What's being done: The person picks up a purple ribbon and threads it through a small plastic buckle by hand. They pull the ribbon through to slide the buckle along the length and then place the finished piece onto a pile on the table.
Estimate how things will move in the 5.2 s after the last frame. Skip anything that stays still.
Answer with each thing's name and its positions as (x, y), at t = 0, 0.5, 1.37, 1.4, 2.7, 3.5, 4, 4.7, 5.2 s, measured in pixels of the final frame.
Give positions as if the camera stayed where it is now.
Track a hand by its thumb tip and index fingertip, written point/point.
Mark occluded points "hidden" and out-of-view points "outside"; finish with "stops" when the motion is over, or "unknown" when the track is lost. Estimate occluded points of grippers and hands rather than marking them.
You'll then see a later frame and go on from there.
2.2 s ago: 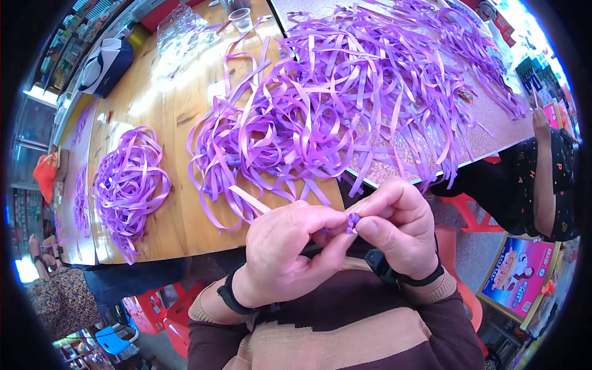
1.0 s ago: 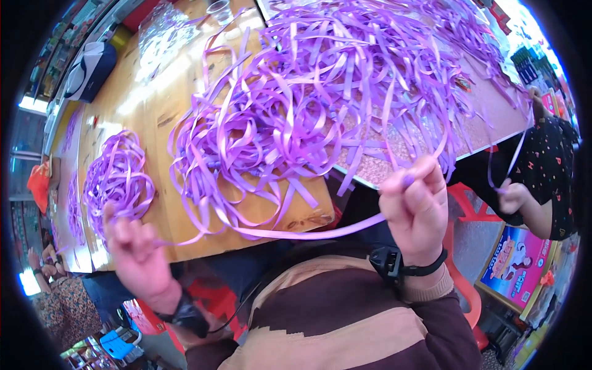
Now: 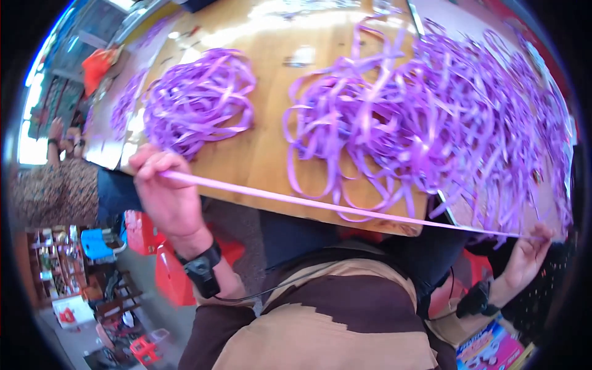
purple ribbon with small plastic buckle: (342, 209) (308, 207) (301, 221) (300, 222) (453, 234) (401, 178) (379, 153) (382, 168) (389, 171)
left hand: (136, 169)/(133, 166) (121, 180)/(123, 167) (107, 222)/(112, 205) (108, 223)/(113, 206) (139, 170)/(139, 176) (387, 107)/(391, 93) (392, 103)/(398, 90) (380, 124)/(383, 114) (381, 128)/(391, 114)
right hand: (548, 245)/(552, 229) (551, 247)/(554, 233) (544, 233)/(547, 218) (544, 234)/(547, 219) (545, 244)/(546, 233) (478, 146)/(476, 124) (426, 100)/(422, 94) (404, 126)/(405, 113) (403, 130)/(402, 118)

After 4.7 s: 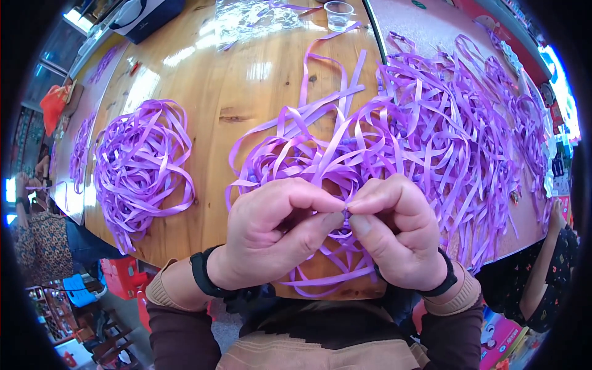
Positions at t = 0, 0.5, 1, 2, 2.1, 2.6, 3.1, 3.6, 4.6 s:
purple ribbon with small plastic buckle: (328, 280) (338, 278) (340, 276) (336, 277) stops
left hand: (327, 219)/(330, 209) (329, 218)/(340, 209) (332, 212)/(340, 198) (332, 213)/(339, 202) (331, 215)/(339, 204) (330, 222)/(338, 206) (329, 220)/(334, 204) (326, 215)/(331, 199) (332, 227)/(335, 211)
right hand: (356, 220)/(357, 209) (356, 219)/(354, 208) (359, 213)/(357, 198) (360, 216)/(366, 206) (356, 218)/(360, 206) (357, 216)/(361, 210) (357, 223)/(361, 212) (353, 221)/(354, 194) (350, 228)/(349, 215)

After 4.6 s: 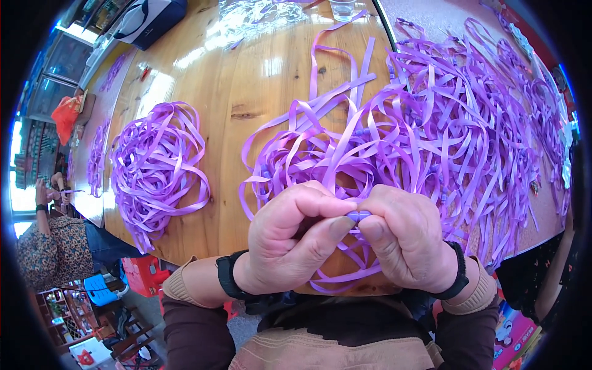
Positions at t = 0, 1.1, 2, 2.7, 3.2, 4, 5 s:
purple ribbon with small plastic buckle: (347, 277) (344, 273) (346, 307) (340, 297) (343, 311) hidden (351, 318)
left hand: (345, 224)/(347, 207) (344, 341)/(344, 318) (351, 344)/(355, 354) (340, 330)/(341, 320) (370, 346)/(351, 329) (369, 334)/(351, 315) (359, 317)/(345, 311)
right hand: (362, 224)/(362, 210) (389, 352)/(361, 361) (381, 349)/(359, 360) (393, 340)/(364, 346) (386, 338)/(364, 356) (383, 337)/(360, 350) (381, 313)/(367, 342)

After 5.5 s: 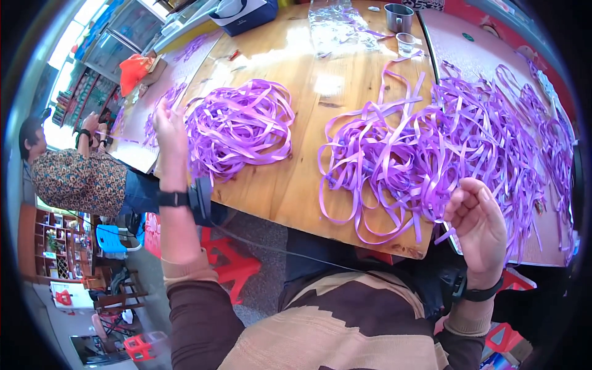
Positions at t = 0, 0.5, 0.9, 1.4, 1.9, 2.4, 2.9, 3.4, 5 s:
purple ribbon with small plastic buckle: hidden (376, 166) (381, 141) (413, 110) (431, 82) (512, 91) (466, 84) (461, 86) (434, 74)
left hand: (179, 106)/(175, 103) (370, 173)/(366, 167) (368, 146)/(366, 145) (415, 102)/(418, 94) (385, 42)/(398, 51) (445, 126)/(444, 108) (345, 109)/(349, 121) (242, 124)/(249, 134) (424, 48)/(425, 75)
right hand: (486, 189)/(466, 181) (484, 156)/(472, 157) (461, 110)/(451, 111) (455, 127)/(439, 106) (479, 125)/(471, 120) unknown

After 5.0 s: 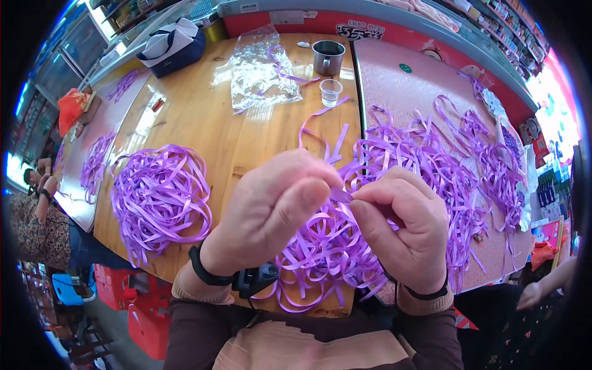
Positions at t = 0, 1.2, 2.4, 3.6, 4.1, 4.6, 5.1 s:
purple ribbon with small plastic buckle: (340, 196) (340, 197) (261, 190) (349, 209) (353, 197) (348, 201) (355, 198)
left hand: (326, 180)/(332, 188) (321, 197)/(329, 200) (150, 212)/(149, 216) (373, 205)/(372, 199) (346, 213)/(345, 186) (334, 199)/(335, 198) (346, 203)/(347, 197)
right hand: (358, 205)/(361, 199) (356, 204)/(354, 192) (347, 185)/(342, 179) (386, 232)/(386, 225) (368, 206)/(364, 195) (362, 210)/(362, 204) (366, 204)/(366, 201)

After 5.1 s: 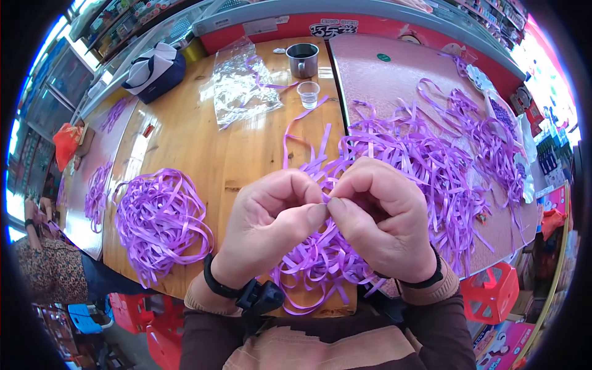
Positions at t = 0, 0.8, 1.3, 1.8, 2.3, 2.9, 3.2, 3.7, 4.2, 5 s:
purple ribbon with small plastic buckle: (327, 199) (321, 199) (331, 198) (346, 197) (342, 206) (337, 203) (330, 205) (318, 198) (323, 204) (351, 206)
left hand: (318, 205)/(318, 199) (309, 190)/(315, 195) (324, 209)/(325, 202) (334, 200)/(328, 199) (323, 208)/(329, 200) (326, 211)/(329, 201) (316, 211)/(320, 207) (296, 202)/(299, 200) (296, 206)/(299, 204) (330, 215)/(323, 215)
right hand: (340, 204)/(337, 201) (336, 202)/(331, 196) (341, 199)/(338, 189) (355, 195)/(355, 189) (352, 201)/(354, 195) (349, 199)/(348, 198) (342, 201)/(340, 197) (335, 203)/(336, 189) (342, 213)/(345, 199) (356, 214)/(365, 206)

